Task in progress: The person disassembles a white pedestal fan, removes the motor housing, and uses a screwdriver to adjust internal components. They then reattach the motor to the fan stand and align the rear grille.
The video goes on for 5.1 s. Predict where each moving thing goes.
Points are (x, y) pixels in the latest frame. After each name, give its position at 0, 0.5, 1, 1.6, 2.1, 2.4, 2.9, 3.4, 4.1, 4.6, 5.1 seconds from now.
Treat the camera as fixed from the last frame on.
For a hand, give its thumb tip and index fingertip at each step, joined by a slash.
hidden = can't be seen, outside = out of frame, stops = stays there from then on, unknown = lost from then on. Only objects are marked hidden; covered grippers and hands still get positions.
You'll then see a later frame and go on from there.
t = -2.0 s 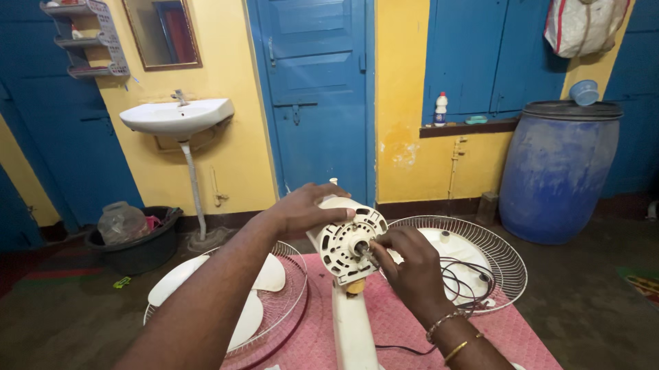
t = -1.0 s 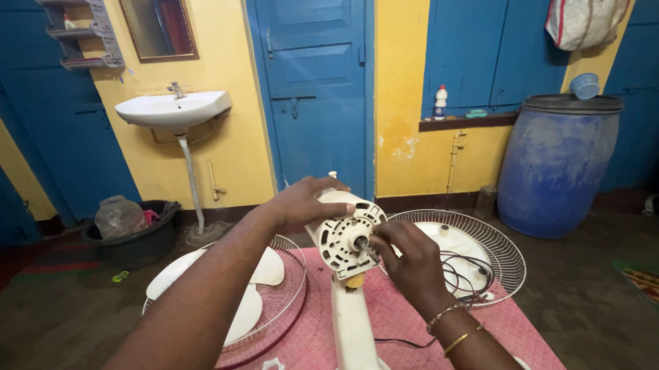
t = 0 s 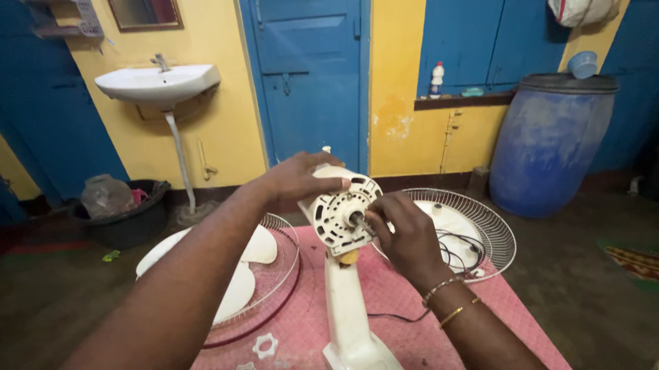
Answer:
white fan body with motor and stand: (344, 236) (344, 236) (343, 238) (345, 239) (343, 239) (344, 238) (330, 232) stops
small metal screw: hidden hidden hidden hidden hidden (365, 274) (340, 228) (339, 227) (338, 223) (339, 228) (337, 230)
right hand: (367, 216)/(374, 210) (366, 218)/(371, 208) (368, 217)/(375, 211) (417, 361)/(416, 360) (424, 329)/(420, 321) (369, 282)/(374, 272) (340, 230)/(346, 224) (339, 229)/(344, 223) (337, 223)/(342, 223) (338, 229)/(344, 224) (336, 232)/(344, 225)

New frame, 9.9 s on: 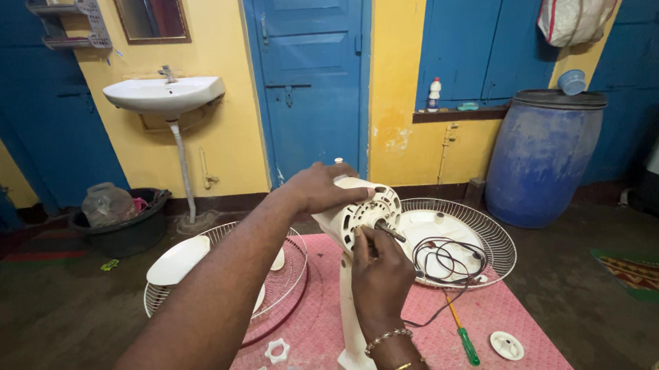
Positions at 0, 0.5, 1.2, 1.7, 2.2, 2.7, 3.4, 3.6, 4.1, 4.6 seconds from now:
white fan body with motor and stand: (345, 238) (345, 239) (346, 240) (345, 239) (345, 238) (347, 239) (356, 278) (354, 278) (354, 284) (354, 284)
left hand: (369, 197)/(355, 180) (370, 199)/(355, 180) (369, 198)/(355, 179) (370, 198)/(356, 179) (371, 197)/(356, 177) (371, 197)/(355, 177) (372, 197)/(359, 183) (372, 196)/(357, 181) (367, 188)/(357, 193) (373, 195)/(356, 178)

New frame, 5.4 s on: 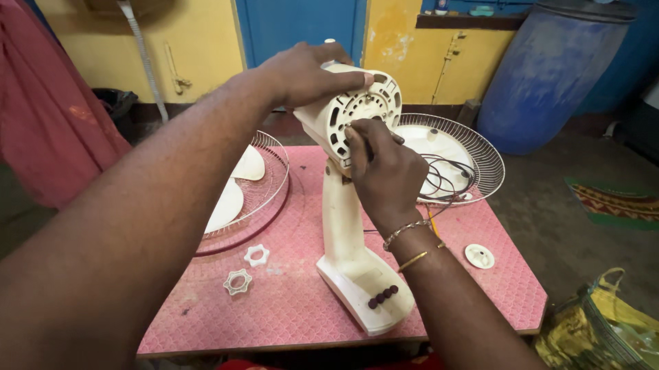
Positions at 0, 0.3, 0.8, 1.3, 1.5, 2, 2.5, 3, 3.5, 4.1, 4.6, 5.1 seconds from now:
white fan body with motor and stand: (338, 188) (335, 189) (342, 189) (352, 189) (358, 186) (342, 150) (311, 219) (295, 228) (286, 217) (277, 212) (281, 218) (281, 216)
green and yellow screwdriver: (435, 228) (435, 228) (435, 228) (435, 228) (435, 228) (435, 228) (435, 228) (435, 228) (428, 223) (424, 227) (387, 241) (374, 238)
left hand: (364, 85)/(345, 70) (362, 88)/(343, 75) (369, 90)/(353, 65) (314, 114)/(304, 76) (371, 203)/(352, 157) (370, 152)/(349, 135) (334, 223)/(326, 211) (310, 231)/(306, 221) (308, 220)/(302, 211) (313, 213)/(309, 178) (353, 215)/(350, 196) (357, 209)/(353, 192)
right hand: (348, 133)/(353, 129) (345, 130)/(353, 132) (362, 193)/(399, 179) (332, 195)/(361, 175) (344, 199)/(364, 178) (356, 230)/(360, 210) (432, 238)/(436, 238) (413, 232)/(426, 222) (428, 231)/(433, 227) (427, 243)/(426, 238) (393, 259)/(394, 255) (387, 255)/(384, 253)

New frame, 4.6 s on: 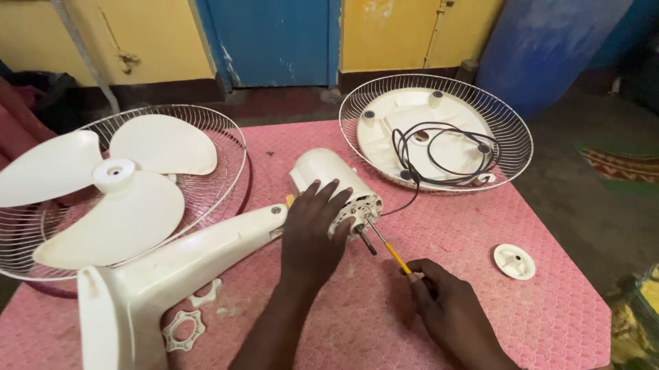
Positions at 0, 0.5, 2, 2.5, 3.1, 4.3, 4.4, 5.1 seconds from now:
white fan body with motor and stand: (247, 230) (247, 228) (258, 227) (265, 230) stops
green and yellow screwdriver: (410, 273) (392, 268) (407, 272) (426, 267) (424, 265) (430, 254) (437, 267) (427, 266)
right hand: (408, 276)/(408, 268) (399, 272)/(394, 267) (395, 275)/(392, 270) (403, 268)/(399, 260) (403, 267)/(403, 272) (405, 258)/(411, 258) (403, 263)/(416, 262) (397, 268)/(405, 271)

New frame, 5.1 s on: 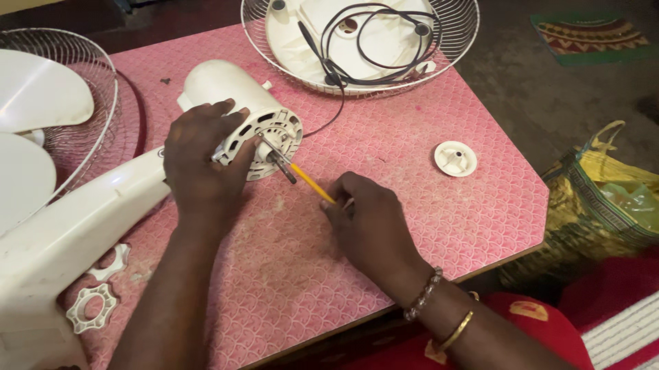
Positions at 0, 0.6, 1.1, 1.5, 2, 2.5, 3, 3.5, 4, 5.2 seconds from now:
white fan body with motor and stand: (134, 185) (128, 184) (120, 187) stops
green and yellow screwdriver: (332, 201) (321, 215) (316, 201) (323, 194) (330, 208) (333, 214) (334, 214) (345, 205) (352, 200) (346, 191)
left hand: (258, 144)/(242, 117) (257, 143)/(244, 116) (257, 142)/(244, 115) (258, 143)/(246, 115) (245, 138)/(224, 151) (290, 196)/(307, 201) (306, 185)/(322, 182) (313, 176)/(323, 176) (328, 178)/(335, 184) (275, 145)/(249, 168)
right hand: (322, 203)/(334, 204) (307, 213)/(313, 216) (312, 205)/(315, 206) (324, 197)/(325, 206) (323, 190)/(313, 211) (328, 192)/(321, 203) (322, 188)/(330, 204) (352, 224)/(365, 234) (357, 221)/(378, 216) (352, 212)/(375, 200)

